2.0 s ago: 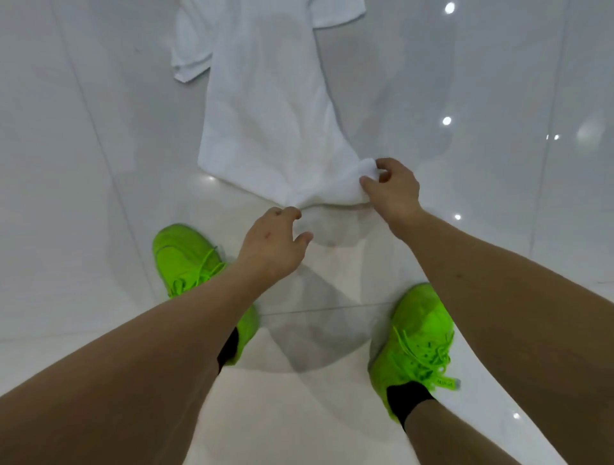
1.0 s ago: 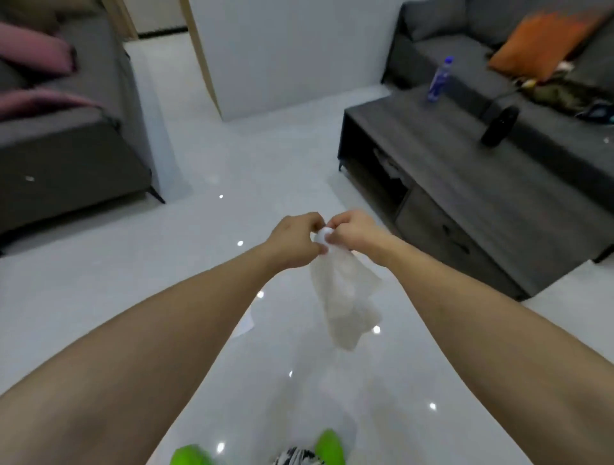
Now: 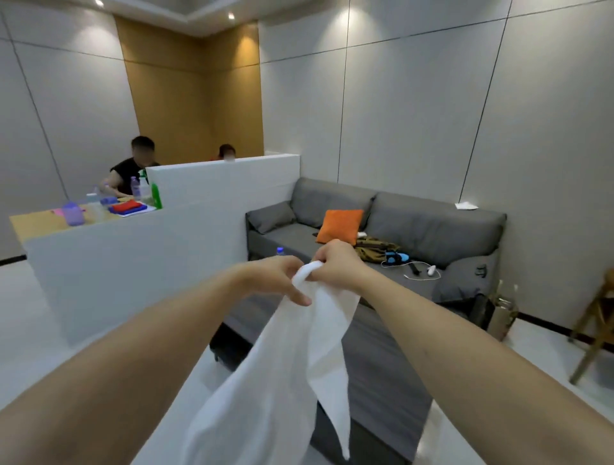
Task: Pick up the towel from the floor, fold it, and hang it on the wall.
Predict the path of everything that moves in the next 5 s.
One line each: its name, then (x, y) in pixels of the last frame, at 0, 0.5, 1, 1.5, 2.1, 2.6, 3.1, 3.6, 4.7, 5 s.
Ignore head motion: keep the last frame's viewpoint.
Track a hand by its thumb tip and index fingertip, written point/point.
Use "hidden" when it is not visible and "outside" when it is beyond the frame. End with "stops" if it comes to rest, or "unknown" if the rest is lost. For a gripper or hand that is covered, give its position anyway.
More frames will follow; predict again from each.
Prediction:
white towel: (283, 374) (321, 273) (364, 245) (355, 248) (279, 222) (273, 208) (323, 263) (373, 317) (347, 328) (347, 328)
left hand: (308, 303)/(309, 282) (329, 237)/(329, 230) (344, 197)/(346, 200) (308, 189)/(310, 193) (222, 181)/(224, 185) (234, 194)/(236, 197) (301, 272)/(303, 274) (365, 335)/(367, 338) (314, 324)/(308, 328) (357, 368)/(357, 375)
right hand: (309, 278)/(316, 279) (335, 217)/(335, 218) (351, 193)/(355, 201) (348, 229)/(348, 227) (287, 183)/(290, 187) (301, 194)/(294, 195) (354, 254)/(346, 257) (411, 306)/(411, 307) (353, 295)/(349, 296) (387, 351)/(388, 354)

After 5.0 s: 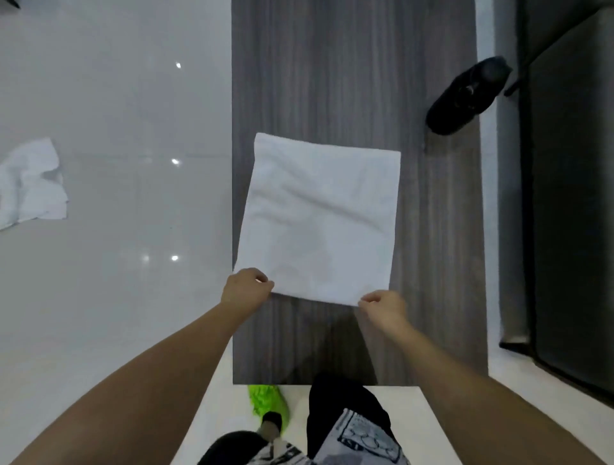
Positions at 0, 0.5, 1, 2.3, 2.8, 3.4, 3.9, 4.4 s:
white towel: (319, 221) (319, 219) (220, 289) hidden hidden hidden hidden hidden
left hand: (272, 281)/(268, 283) (286, 284)/(285, 286) (131, 278)/(119, 258) unknown
right hand: (360, 304)/(361, 304) (324, 290)/(326, 293) (239, 276)/(243, 273) unknown

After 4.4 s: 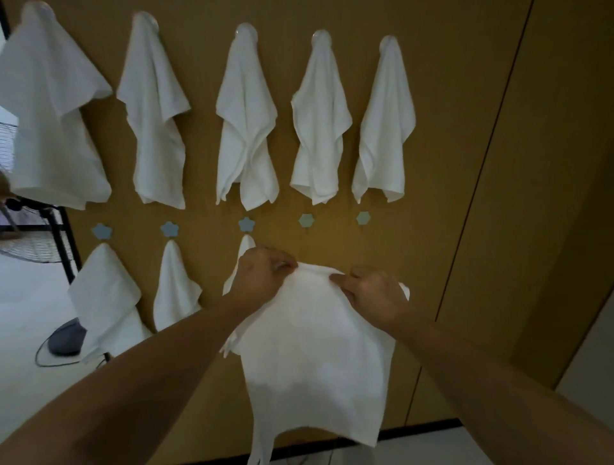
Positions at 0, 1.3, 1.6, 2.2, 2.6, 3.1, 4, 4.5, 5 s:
white towel: (317, 355) (317, 268) (315, 272) (283, 271) (283, 271) hidden hidden hidden hidden
left hand: (290, 268)/(296, 268) (302, 246)/(300, 246) (299, 251)/(305, 254) (299, 253)/(301, 246) (384, 301)/(390, 296) unknown
right hand: (351, 296)/(339, 281) (311, 250)/(309, 249) (312, 256)/(308, 256) (316, 271)/(324, 262) (396, 334)/(417, 315) unknown

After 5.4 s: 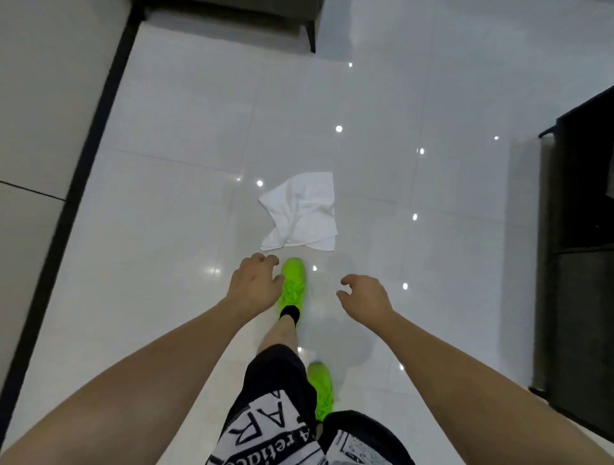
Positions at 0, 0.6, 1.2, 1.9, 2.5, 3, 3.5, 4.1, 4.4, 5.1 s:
white towel: (302, 212) (302, 212) (300, 205) (447, 171) outside outside outside outside outside outside
left hand: (281, 273)/(274, 259) (273, 243)/(269, 241) (284, 241)/(282, 238) (470, 114)/(463, 128) unknown
right hand: (340, 289)/(343, 279) (301, 243)/(301, 241) (312, 236)/(310, 236) (507, 121)/(509, 120) unknown

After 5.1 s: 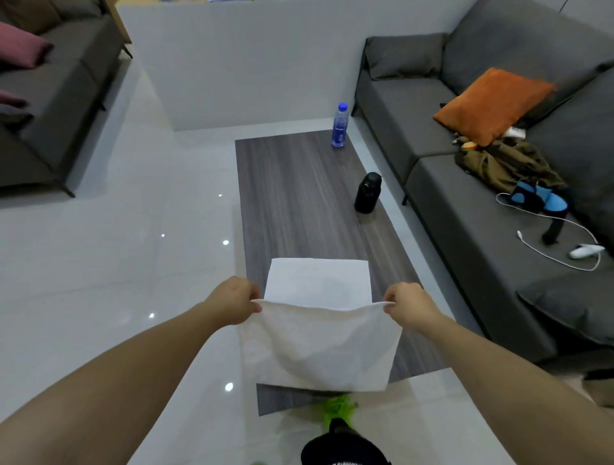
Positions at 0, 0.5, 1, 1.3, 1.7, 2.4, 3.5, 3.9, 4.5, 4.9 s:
white towel: (321, 326) (322, 304) (316, 303) (317, 300) (315, 286) (101, 265) hidden hidden hidden hidden
left hand: (258, 304)/(253, 304) (278, 249)/(273, 239) (300, 362)/(295, 366) (304, 360)/(305, 367) (298, 316)/(292, 320) outside unknown
right hand: (389, 307)/(387, 311) (374, 254)/(377, 250) (341, 366)/(344, 371) (330, 362)/(329, 366) (323, 316)/(327, 315) (58, 215)/(74, 210) unknown

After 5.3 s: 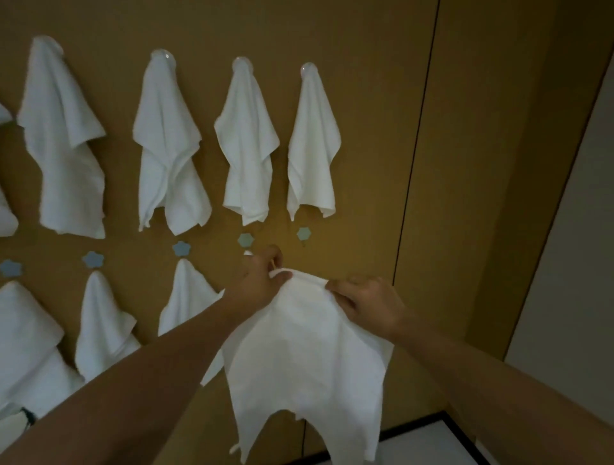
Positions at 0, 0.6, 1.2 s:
white towel: (309, 355) (300, 282) (313, 293)
left hand: (290, 272)/(278, 269) (290, 240)/(294, 236) (300, 254)/(300, 251)
right hand: (341, 296)/(331, 286) (317, 240)/(311, 235) (309, 256)/(303, 256)

